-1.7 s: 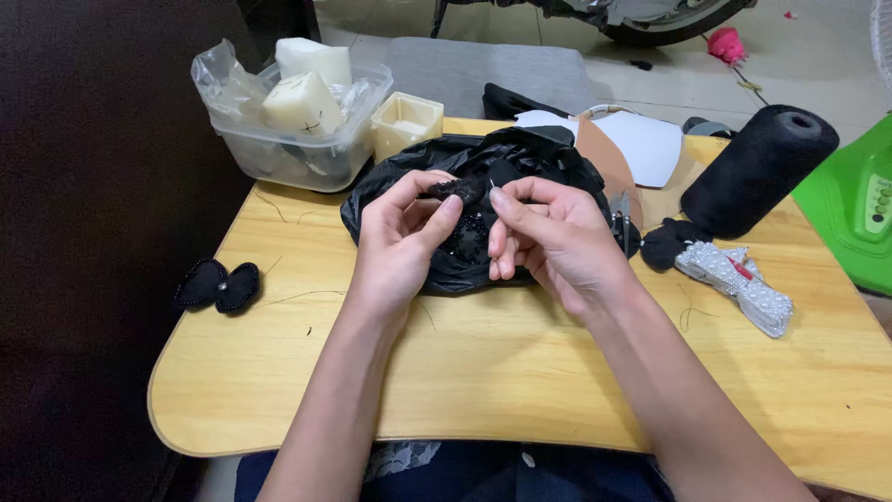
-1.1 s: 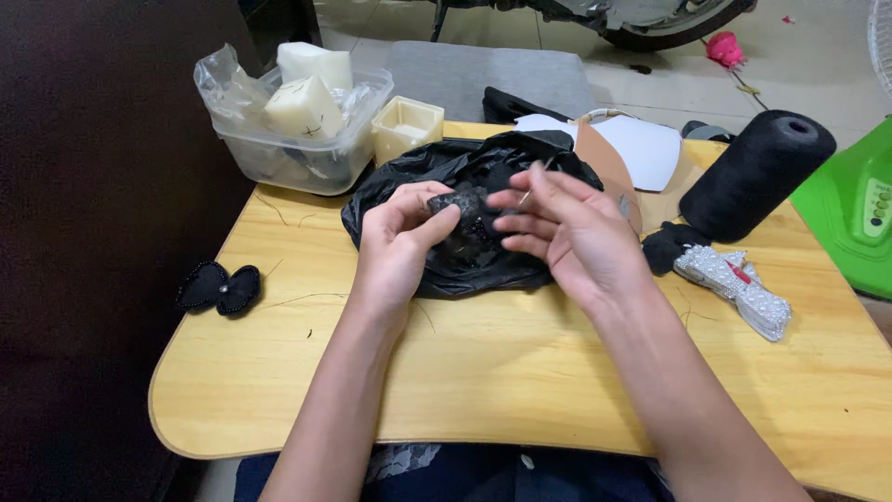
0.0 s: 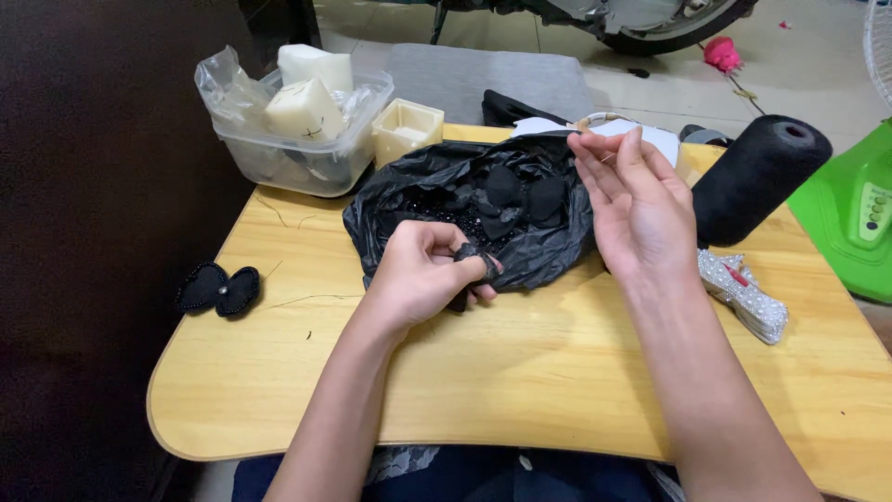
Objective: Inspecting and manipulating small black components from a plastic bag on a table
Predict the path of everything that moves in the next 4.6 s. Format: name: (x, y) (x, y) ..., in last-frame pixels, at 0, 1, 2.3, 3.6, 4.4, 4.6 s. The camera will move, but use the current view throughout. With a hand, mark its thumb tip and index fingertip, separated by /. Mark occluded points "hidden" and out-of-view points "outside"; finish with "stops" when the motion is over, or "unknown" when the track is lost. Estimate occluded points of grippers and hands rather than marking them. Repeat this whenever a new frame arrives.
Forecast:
small black beaded fabric piece: (471, 268) (444, 244) (445, 241) (451, 229) (456, 212) (459, 214)
sewing needle with black thread: (609, 156) (476, 223) (475, 225) (500, 193) (489, 194) (487, 198)
left hand: (483, 272)/(489, 276) (452, 223)/(456, 228) (455, 223)/(458, 229) (464, 220)/(463, 222) stops
right hand: (636, 125)/(609, 137) (490, 217)/(471, 217) (499, 216)/(474, 219) (511, 170)/(500, 184) (492, 212)/(483, 180) (490, 212)/(480, 180)

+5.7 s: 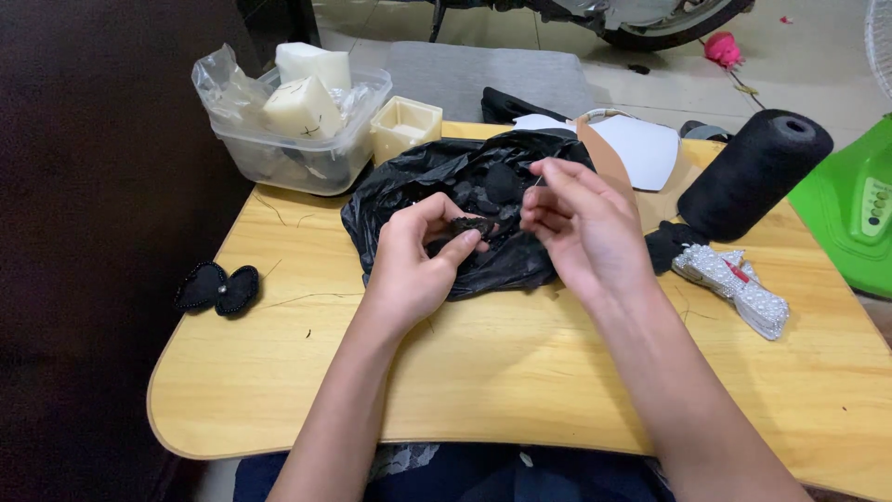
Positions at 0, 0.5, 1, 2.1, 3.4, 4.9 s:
small black beaded fabric piece: (472, 229) (461, 232) (451, 234) (452, 246) (481, 212) (486, 208)
sewing needle with black thread: (538, 180) (617, 147) (660, 141) (657, 136) hidden hidden
black thread snips: (618, 233) (618, 233) (618, 233) (618, 233) (618, 233) (550, 193)
left hand: (476, 232)/(479, 235) (474, 221)/(473, 229) (465, 217)/(459, 229) (469, 235)/(470, 240) (505, 183)/(498, 202) (481, 169)/(489, 178)
right hand: (545, 165)/(534, 162) (631, 136)/(619, 142) (675, 134)/(661, 139) (673, 126)/(653, 134) (663, 179)/(662, 188) (547, 127)/(520, 186)

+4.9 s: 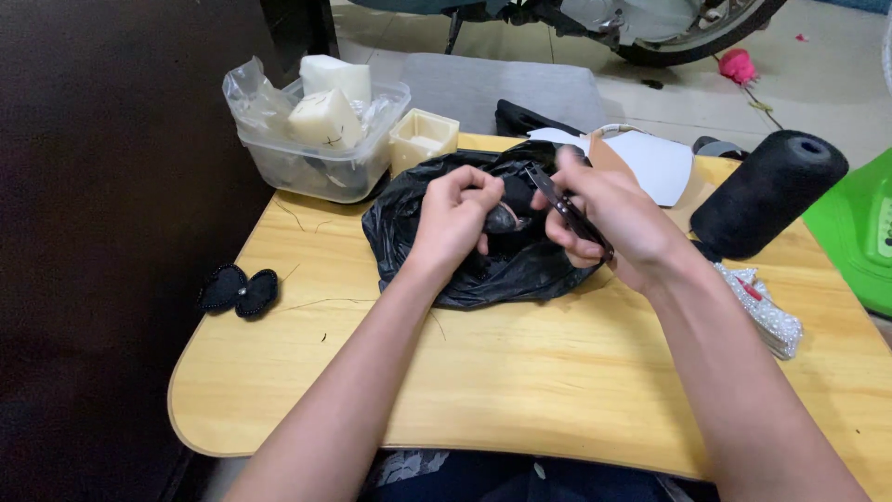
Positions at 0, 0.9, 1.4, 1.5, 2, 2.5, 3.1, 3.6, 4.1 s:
small black beaded fabric piece: (500, 220) (508, 238) (509, 239) (508, 240) (505, 237) (527, 272) stops
sewing needle with black thread: hidden hidden hidden hidden hidden hidden (556, 180) (598, 154) (599, 159)
black thread snips: (569, 212) (550, 241) (548, 242) (547, 241) (575, 218) (621, 239) hidden hidden hidden
left hand: (496, 183)/(503, 191) (522, 188)/(526, 197) (524, 191)/(531, 199) (523, 192)/(530, 200) (519, 191)/(525, 199) (515, 200)/(510, 206) (460, 147)/(462, 155) (430, 136)/(439, 135) (455, 145)/(455, 131)
right hand: (563, 144)/(535, 201) (532, 218)/(540, 271) (532, 224)/(545, 272) (530, 225)/(546, 272) (551, 199)/(559, 249) (637, 186)/(648, 177) (559, 173)/(543, 192) (602, 152)/(605, 157) (645, 144)/(634, 166)

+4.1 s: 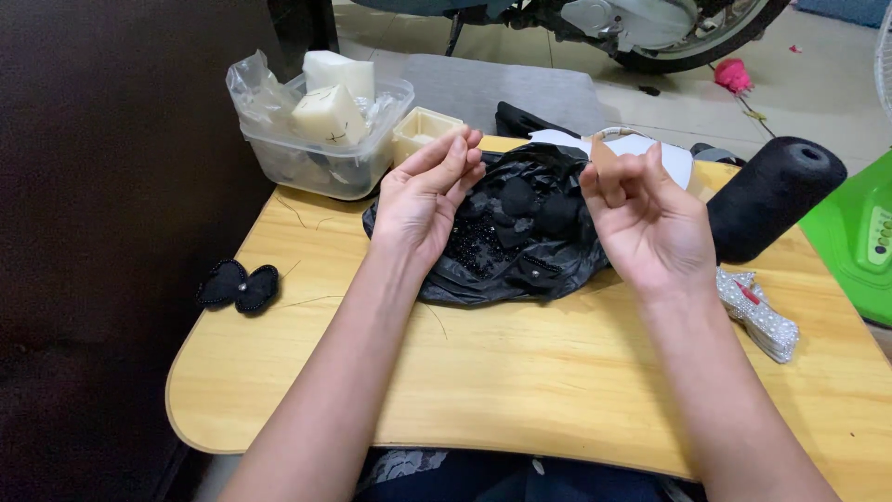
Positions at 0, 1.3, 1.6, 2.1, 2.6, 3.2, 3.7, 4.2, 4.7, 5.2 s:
sewing needle with black thread: (608, 159) (542, 213) (543, 214) (545, 196) (555, 194) (548, 194) (543, 205) (555, 200) (550, 199) (558, 185)
left hand: (464, 142)/(463, 129) (540, 219)/(520, 173) (542, 223)/(521, 176) (521, 200)/(509, 161) (520, 196)/(507, 160) (522, 181)/(508, 158) (534, 190)/(520, 167) (544, 208)/(532, 185) (529, 188)/(508, 173) (553, 214)/(533, 192)
right hand: (654, 145)/(643, 167) (548, 213)/(548, 196) (545, 211)/(548, 201) (563, 202)/(564, 197) (559, 191)/(561, 189) (552, 191)/(557, 187) (559, 202)/(550, 200) (566, 198)/(561, 196) (552, 198)/(556, 194) (556, 186)/(559, 184)

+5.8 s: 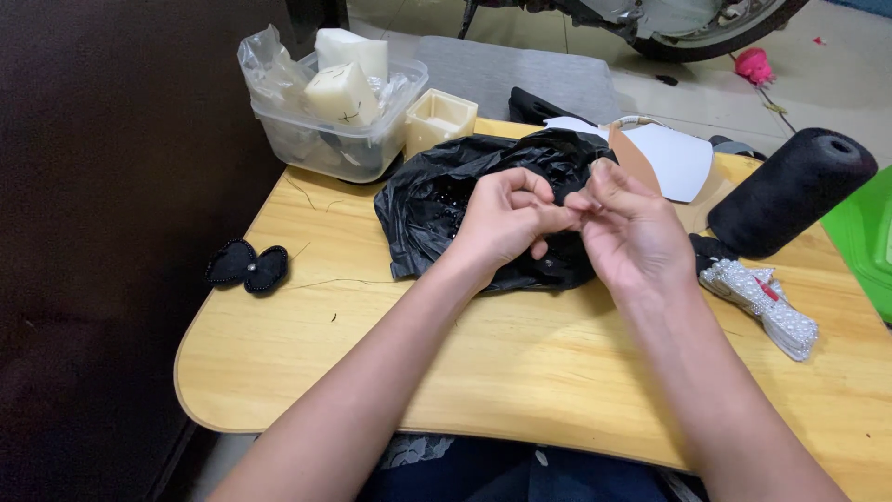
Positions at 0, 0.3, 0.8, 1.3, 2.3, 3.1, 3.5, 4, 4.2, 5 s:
sewing needle with black thread: (591, 170) (601, 165) (573, 169) (579, 161) (704, 139) (687, 138) (550, 190) (533, 205) (533, 206) (550, 201)
left hand: (571, 215)/(552, 202) (574, 208)/(552, 196) (571, 175)/(568, 157) (570, 161)/(576, 157) (476, 223)/(474, 245) (460, 207)/(451, 221) (532, 238)/(524, 236) (525, 216)/(527, 221) (526, 213)/(526, 218) (543, 201)/(537, 191)
right hand: (597, 164)/(592, 164) (605, 159)/(604, 161) (572, 182)/(570, 179) (571, 176)/(565, 174) (712, 129)/(701, 153) (693, 127)/(682, 150) (556, 186)/(557, 185) (535, 208)/(533, 212) (544, 208)/(545, 220) (552, 202)/(552, 204)

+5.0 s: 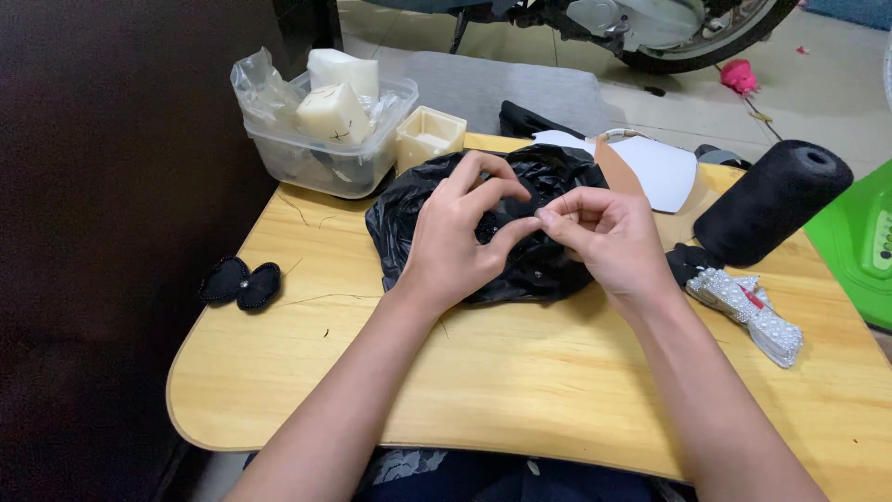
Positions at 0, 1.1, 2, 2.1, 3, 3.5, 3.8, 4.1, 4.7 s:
sewing needle with black thread: (538, 215) (549, 209) (581, 182) (589, 169) (675, 147) (589, 184) (575, 200) (577, 200) (620, 200)
left hand: (531, 215)/(524, 205) (497, 198)/(489, 209) (477, 201)/(476, 209) (474, 198)/(472, 207) (469, 210)/(465, 220) (494, 211)/(487, 217) (477, 201)/(480, 207) (477, 198)/(479, 207) (483, 204)/(478, 215)
right hand: (541, 216)/(541, 217) (551, 210)/(553, 212) (583, 183)/(580, 187) (595, 170)/(582, 176) (671, 149)/(651, 145) (592, 184)/(575, 188) (577, 206)/(562, 215) (580, 204)/(564, 211) (623, 200)/(606, 218)

